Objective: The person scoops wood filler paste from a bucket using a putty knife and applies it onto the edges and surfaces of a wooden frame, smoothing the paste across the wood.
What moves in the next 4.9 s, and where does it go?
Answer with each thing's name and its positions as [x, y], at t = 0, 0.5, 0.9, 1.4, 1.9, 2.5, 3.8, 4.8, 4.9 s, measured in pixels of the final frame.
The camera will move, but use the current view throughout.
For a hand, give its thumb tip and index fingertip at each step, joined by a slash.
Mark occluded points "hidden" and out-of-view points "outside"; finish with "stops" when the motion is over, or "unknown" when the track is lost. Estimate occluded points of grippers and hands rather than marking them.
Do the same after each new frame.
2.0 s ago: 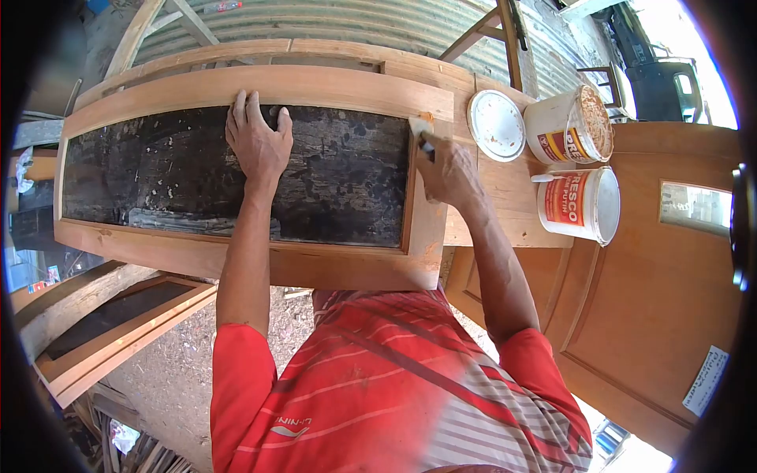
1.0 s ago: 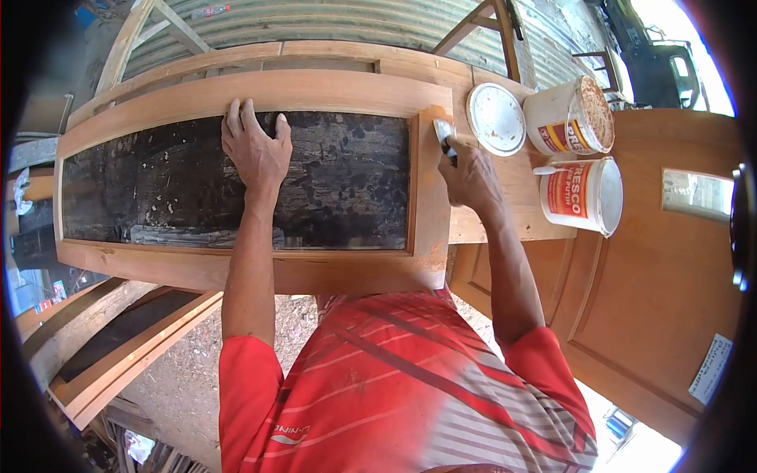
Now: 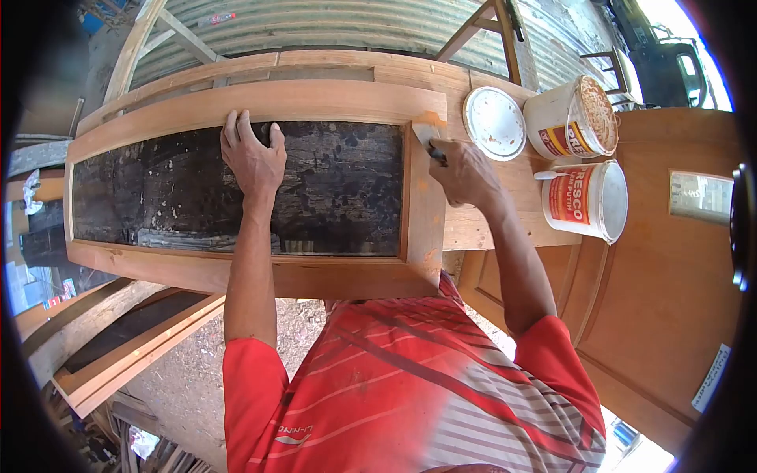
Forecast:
putty knife: [431, 142] [438, 142] [451, 148] [452, 161] [392, 259] [403, 271] [372, 287] [366, 285] [362, 289]
left hand: [274, 126]/[244, 110] [272, 125]/[244, 111] [270, 123]/[245, 108] [268, 122]/[243, 111] [284, 269]/[261, 243] [319, 295]/[309, 271] [304, 293]/[314, 257] [304, 291]/[312, 262] [304, 292]/[311, 263]
right hand: [437, 163]/[442, 163] [446, 167]/[445, 159] [461, 167]/[458, 155] [462, 178]/[447, 158] [402, 265]/[384, 254] [414, 283]/[400, 270] [369, 314]/[379, 295] [359, 311]/[370, 293] [357, 317]/[366, 299]

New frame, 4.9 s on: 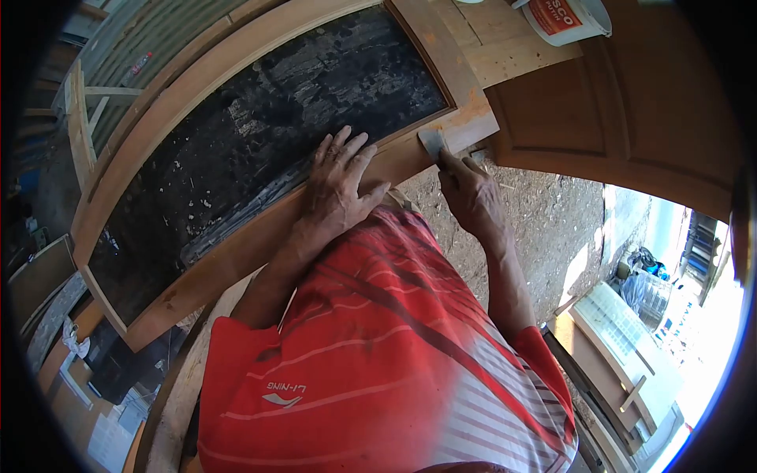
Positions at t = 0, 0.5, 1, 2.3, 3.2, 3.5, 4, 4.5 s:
putty knife: [434, 148] [440, 152] [452, 148] [519, 116] [599, 102] [636, 73] outside hidden
wooden frame with dark panel: [258, 142] [258, 142] [258, 142] [269, 121] [256, 139] stops
left hand: [381, 184]/[374, 147] [379, 183]/[373, 147] [379, 183]/[373, 147] [278, 248]/[258, 209] [464, 7]/outside [464, 8]/outside outside outside
right hand: [446, 178]/[443, 156] [451, 175]/[448, 157] [462, 169]/[457, 146] [507, 109]/[503, 112] [593, 107]/[590, 100] [633, 80]/[630, 74] outside outside

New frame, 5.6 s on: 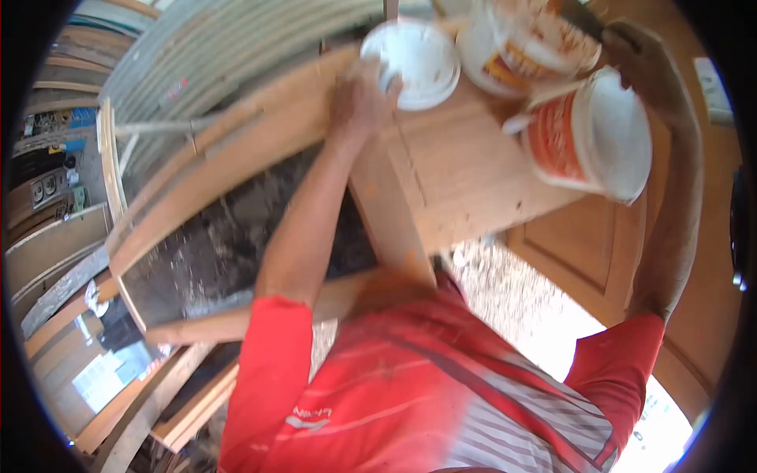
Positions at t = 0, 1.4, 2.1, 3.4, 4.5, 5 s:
putty knife: [580, 17] [322, 323] [329, 321] [299, 322] [297, 326] [290, 324]
left hand: [400, 78]/[383, 64] [230, 327]/[213, 313] [229, 326]/[215, 312] [233, 328]/[221, 314] stops
right hand: [605, 29]/[610, 47] [333, 343]/[328, 326] [336, 341]/[333, 323] [306, 348]/[302, 330] [304, 346]/[300, 327] [298, 348]/[294, 329]

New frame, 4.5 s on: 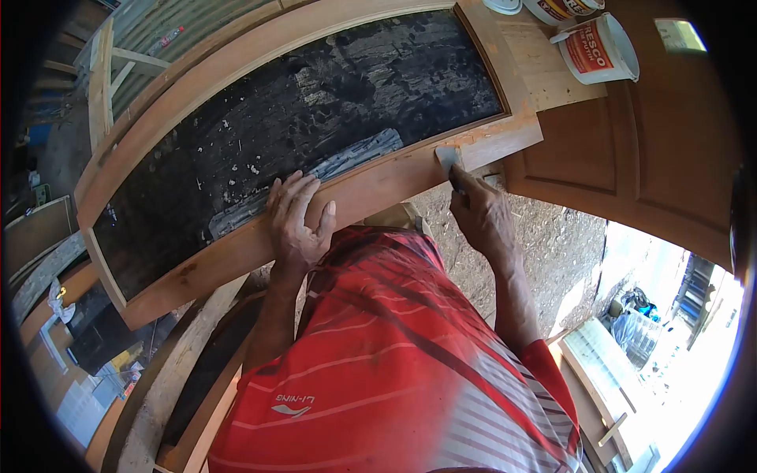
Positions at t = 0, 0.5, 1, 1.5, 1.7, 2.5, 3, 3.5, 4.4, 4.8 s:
putty knife: [451, 164] [440, 163] [452, 160] [526, 135] [479, 149] [464, 162] [456, 160] [467, 147] [446, 157] [447, 195]
left hand: [326, 204]/[317, 180] [326, 204]/[317, 180] [329, 205]/[316, 181] [326, 203]/[314, 179] [325, 199]/[315, 176] [326, 198]/[312, 174] [332, 213]/[322, 184] [333, 215]/[327, 186] [331, 225]/[327, 193] [333, 226]/[330, 195]
right hand: [458, 193]/[454, 166] [450, 199]/[444, 171] [468, 187]/[454, 166] [546, 150]/[522, 134] [504, 166]/[482, 148] [474, 191]/[473, 163] [459, 191]/[462, 165] [462, 174]/[469, 152] [447, 190]/[452, 155] [452, 220]/[451, 197]

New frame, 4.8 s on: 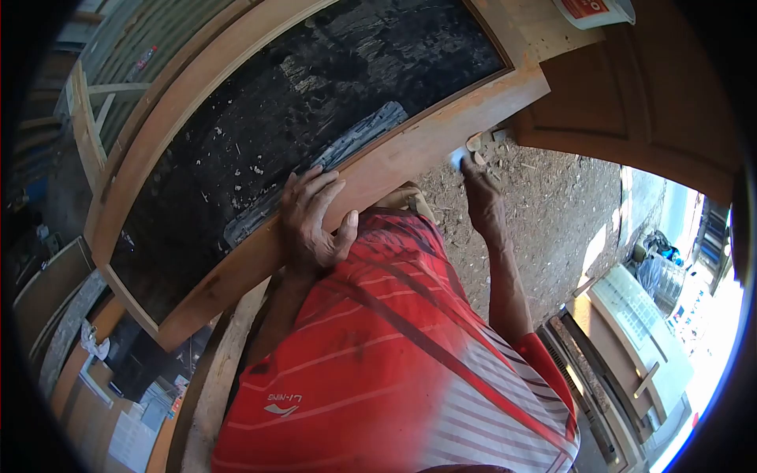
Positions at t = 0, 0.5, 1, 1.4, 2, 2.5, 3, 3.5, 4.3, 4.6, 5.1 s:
putty knife: [460, 160] [498, 147] [474, 152] [457, 129] [440, 135] [460, 127] [450, 136] [494, 116] [446, 99] [443, 57] [508, 118]
left hand: [350, 213]/[340, 182] [354, 211]/[344, 183] [352, 210]/[344, 183] [357, 212]/[344, 186] [350, 211]/[339, 185] [350, 210]/[340, 184] [353, 209]/[341, 182] [350, 201]/[334, 173] [337, 182]/[315, 172] [334, 182]/[316, 171] [343, 188]/[327, 172]
right hand: [470, 185]/[465, 162] [502, 166]/[497, 161] [482, 174]/[480, 163] [472, 154]/[467, 134] [452, 167]/[447, 141] [481, 156]/[468, 132] [459, 170]/[455, 144] [516, 119]/[511, 116] [440, 87]/[442, 73] [450, 53]/[458, 41] [511, 137]/[510, 105]

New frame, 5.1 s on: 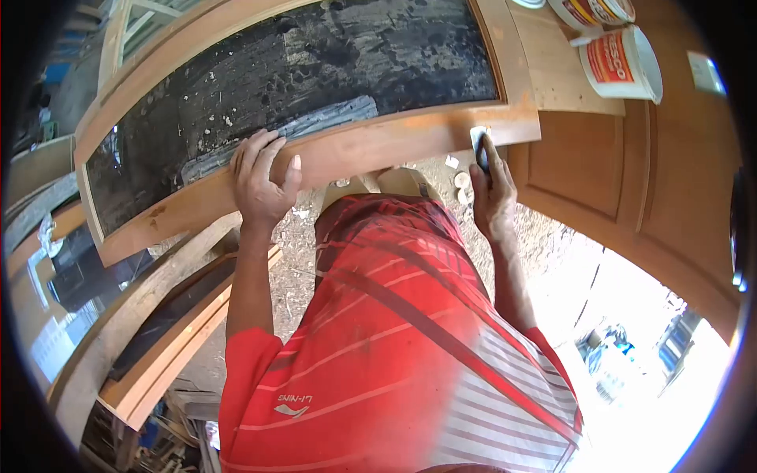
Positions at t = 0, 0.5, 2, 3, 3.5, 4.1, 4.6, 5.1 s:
putty knife: [481, 147] [490, 178] [600, 107] [593, 62] outside hidden hidden hidden
white bucket of orange wood filler with yellow label: [590, 12] hidden outside outside [284, 27] [266, 32] [284, 32] [277, 26]
left hand: [292, 160]/[282, 141] [295, 163]/[286, 141] outside outside [254, 88]/[191, 51] [321, 72]/[226, 24] [340, 45]/[259, 8] [328, 33]/[253, 1]
right hand: [478, 167]/[488, 134] [485, 195]/[478, 190] [597, 119]/[603, 112] [586, 88]/[577, 71] [323, 19]/[302, 4] [357, 42]/[337, 1] [364, 33]/outside [362, 34]/[351, 0]

